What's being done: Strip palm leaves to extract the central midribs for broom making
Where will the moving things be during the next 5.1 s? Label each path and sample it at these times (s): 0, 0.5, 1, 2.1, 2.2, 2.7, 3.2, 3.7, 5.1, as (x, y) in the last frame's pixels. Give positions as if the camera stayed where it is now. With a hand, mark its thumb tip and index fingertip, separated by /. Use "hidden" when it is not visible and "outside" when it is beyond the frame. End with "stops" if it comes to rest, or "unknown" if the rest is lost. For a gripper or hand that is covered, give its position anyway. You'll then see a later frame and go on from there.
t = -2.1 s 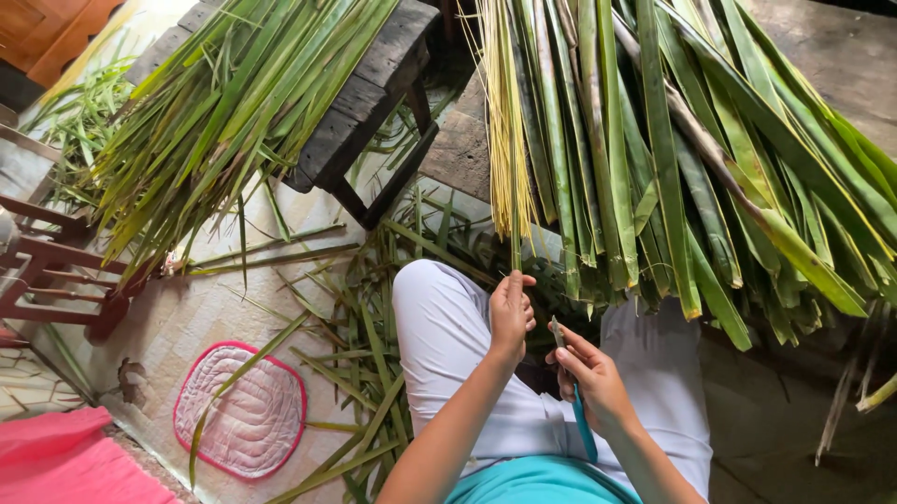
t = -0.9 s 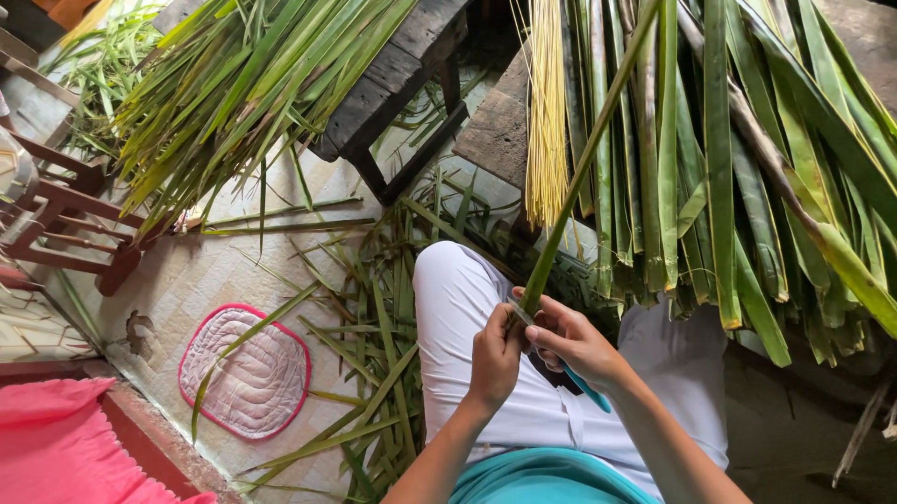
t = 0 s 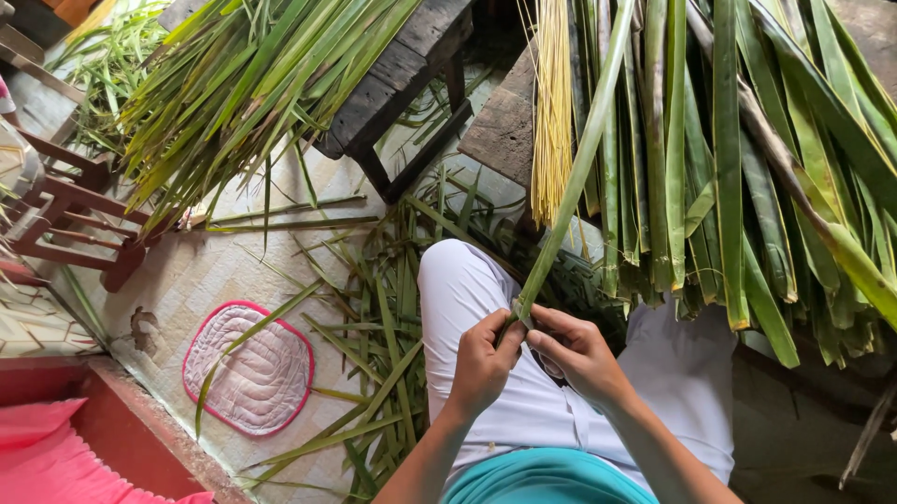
knife with teal handle: (547, 350) (575, 355) (579, 344) (569, 338) (569, 337) (560, 345) (547, 365) (554, 364) (598, 333)
green palm leaf: (582, 165) (566, 182) (568, 213) (572, 214) (571, 223) (547, 246) (516, 278) (513, 304) (496, 327)
left hand: (525, 322)/(526, 347) (515, 352)/(521, 365) (498, 366)/(497, 376) (477, 357)/(486, 356) (473, 355)/(478, 357) (475, 349)/(479, 350) (498, 333)/(507, 334) (490, 353)/(496, 343) (484, 350)/(492, 353)
right hand: (532, 337)/(522, 306) (550, 311)/(537, 277) (561, 295)/(547, 262) (549, 292)/(543, 255) (553, 292)/(546, 255) (544, 298)/(545, 263) (522, 320)/(524, 284) (534, 323)/(530, 284) (592, 283)/(600, 251)

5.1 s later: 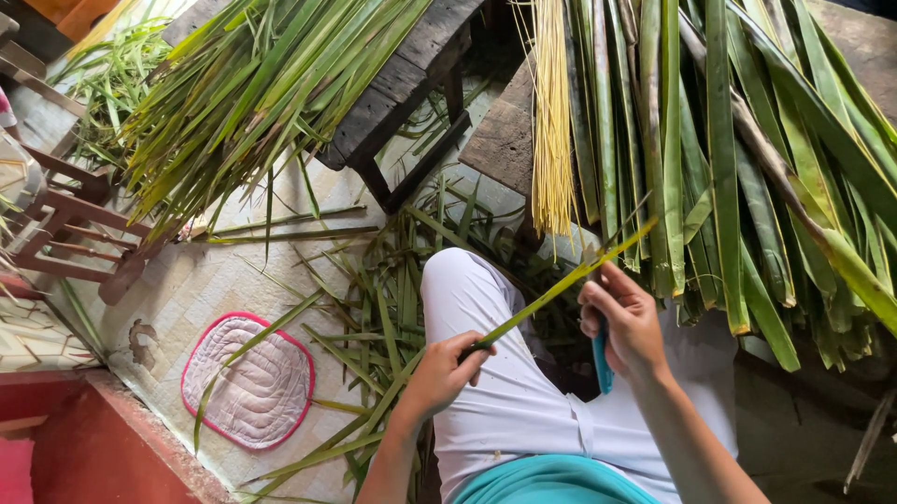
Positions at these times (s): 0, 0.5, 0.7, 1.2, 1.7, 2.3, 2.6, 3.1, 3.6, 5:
knife with teal handle: (598, 336) (622, 317) (576, 347) (534, 380) (532, 377) (523, 346) (536, 341) (516, 340) (528, 352) (557, 372)
green palm leaf: (498, 332) (439, 303) (427, 277) (413, 269) (406, 270) (470, 310) (416, 342) (405, 341) (448, 292) (510, 311)
left hand: (486, 355)/(494, 357) (450, 320)/(456, 319) (412, 293)/(446, 296) (409, 282)/(423, 285) (409, 281)/(425, 281) (472, 297)/(485, 308) (407, 268)/(428, 272) (369, 248)/(384, 238) (469, 291)/(488, 299) (503, 326)/(507, 349)
right hand: (592, 287)/(599, 254) (622, 272)/(628, 234) (564, 305)/(566, 267) (512, 350)/(502, 314) (508, 350)/(501, 314) (502, 298)/(507, 292) (515, 293)/(524, 285) (489, 301)/(496, 292) (505, 314)/(498, 261) (533, 328)/(517, 288)

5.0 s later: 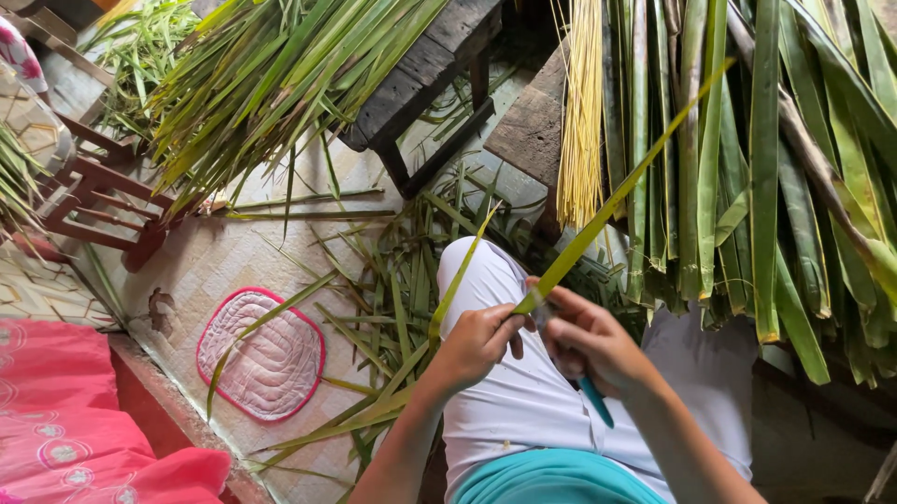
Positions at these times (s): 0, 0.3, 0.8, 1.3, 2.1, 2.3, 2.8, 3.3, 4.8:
knife with teal handle: (575, 367) (561, 381) (559, 381) (560, 370) (600, 330) (642, 312) (580, 373) (606, 339) (634, 337)
green palm leaf: (530, 302) (539, 305) (540, 305) (543, 304) (504, 325) (471, 330) (528, 314) (522, 327) (518, 340)
left hand: (522, 317)/(524, 340) (517, 330)/(515, 342) (520, 327)/(521, 324) (524, 316)/(526, 316) (498, 338)/(509, 314) (476, 336)/(483, 316) (532, 316)/(537, 322) (521, 335)/(536, 346) (505, 356)/(516, 322)
right hand: (553, 322)/(538, 279) (534, 339)/(523, 293) (540, 328)/(524, 291) (537, 327)/(534, 291) (592, 276)/(582, 249) (630, 258)/(629, 232) (553, 332)/(551, 288) (596, 289)/(586, 258) (625, 281)/(618, 241)

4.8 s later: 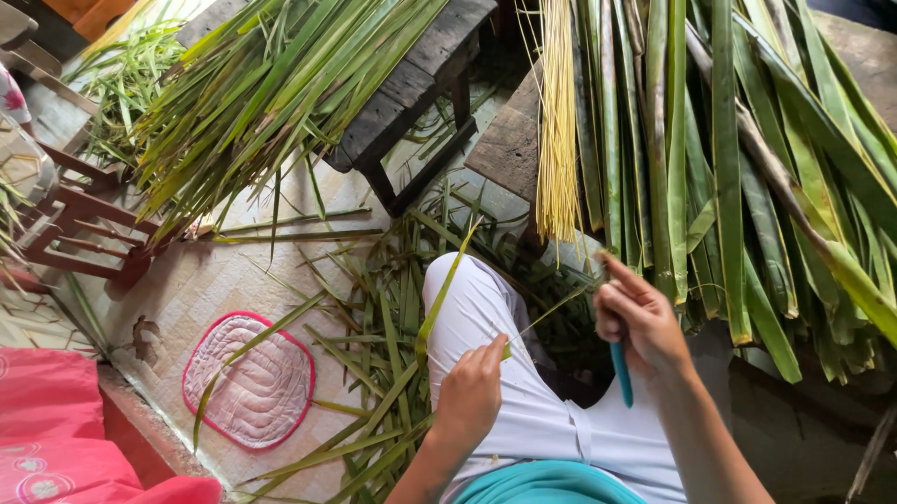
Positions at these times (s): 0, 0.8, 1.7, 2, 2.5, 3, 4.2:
knife with teal handle: (615, 343) (574, 386) (572, 396) (607, 364) (597, 376) (630, 363) (618, 374)
green palm leaf: (505, 350) (526, 327) (527, 332) (521, 348) (518, 331) (511, 355) (431, 348)
left hand: (492, 367)/(502, 332) (516, 350)/(526, 320) (523, 349)/(539, 352) (521, 359)/(526, 374) (515, 340)/(528, 351) (508, 366)/(513, 383) (457, 330)/(468, 329)
right hand: (604, 288)/(596, 250) (553, 346)/(539, 311) (545, 361)/(530, 323) (584, 325)/(569, 288) (572, 342)/(557, 292) (611, 312)/(592, 275) (610, 319)/(607, 280)

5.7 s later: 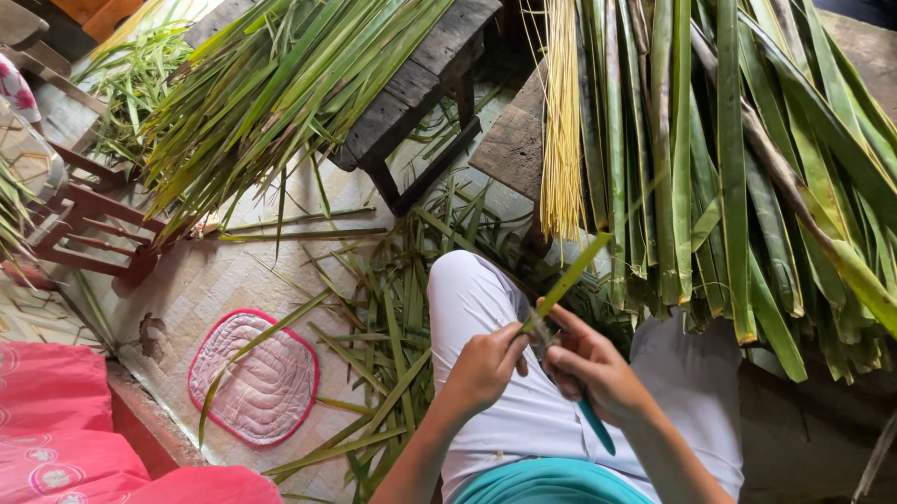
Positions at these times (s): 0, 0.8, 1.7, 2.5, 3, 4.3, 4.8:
knife with teal handle: (575, 389) (572, 395) (567, 390) (601, 349) (616, 342) (603, 349) (611, 356)
green palm leaf: (533, 322) (541, 316) (539, 317) (525, 329) (504, 316) (526, 324) (519, 338)
left hand: (525, 340)/(531, 350) (526, 332)/(530, 306) (521, 332)/(524, 325) (512, 348)/(519, 337) (497, 329)/(506, 327) (504, 356)/(518, 319) (502, 356)/(519, 346)
right hand: (552, 355)/(541, 302) (553, 344)/(540, 300) (549, 344)/(534, 307) (587, 300)/(582, 259) (600, 289)/(605, 244) (589, 303)/(577, 261) (597, 310)/(582, 271)

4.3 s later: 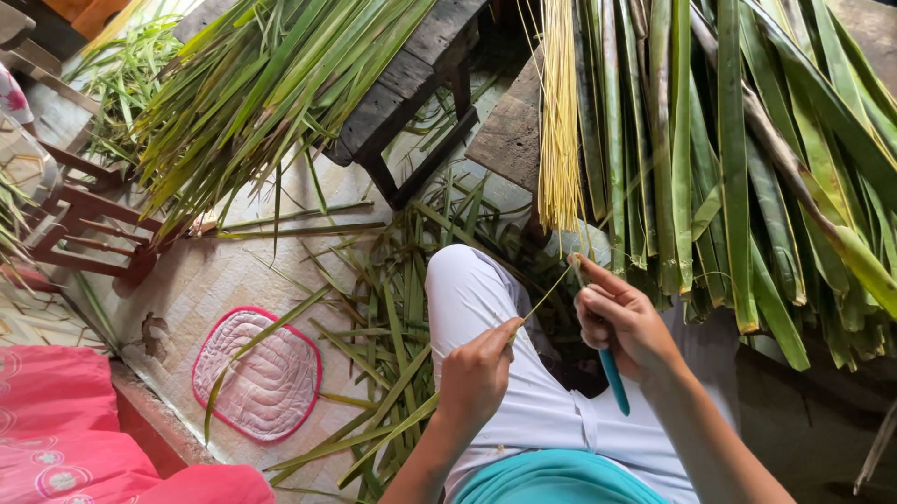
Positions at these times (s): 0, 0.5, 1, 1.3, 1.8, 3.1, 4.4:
knife with teal handle: (601, 344) (610, 351) (584, 385) (626, 352) (615, 363) (626, 350) (594, 368)
green palm leaf: (524, 321) (517, 335) (527, 329) (519, 344) (520, 343) (517, 337) (531, 312)
left hand: (503, 353)/(516, 316) (501, 354)/(517, 343) (518, 349)/(532, 339) (502, 365)/(518, 353) (500, 364)/(519, 354) (494, 361)/(510, 344) (520, 336)/(533, 329)
right hand: (586, 298)/(574, 256) (594, 305)/(579, 266) (562, 344)/(544, 306) (610, 301)/(594, 263) (592, 312)/(576, 274) (607, 299)/(589, 267) (572, 330)/(555, 289)

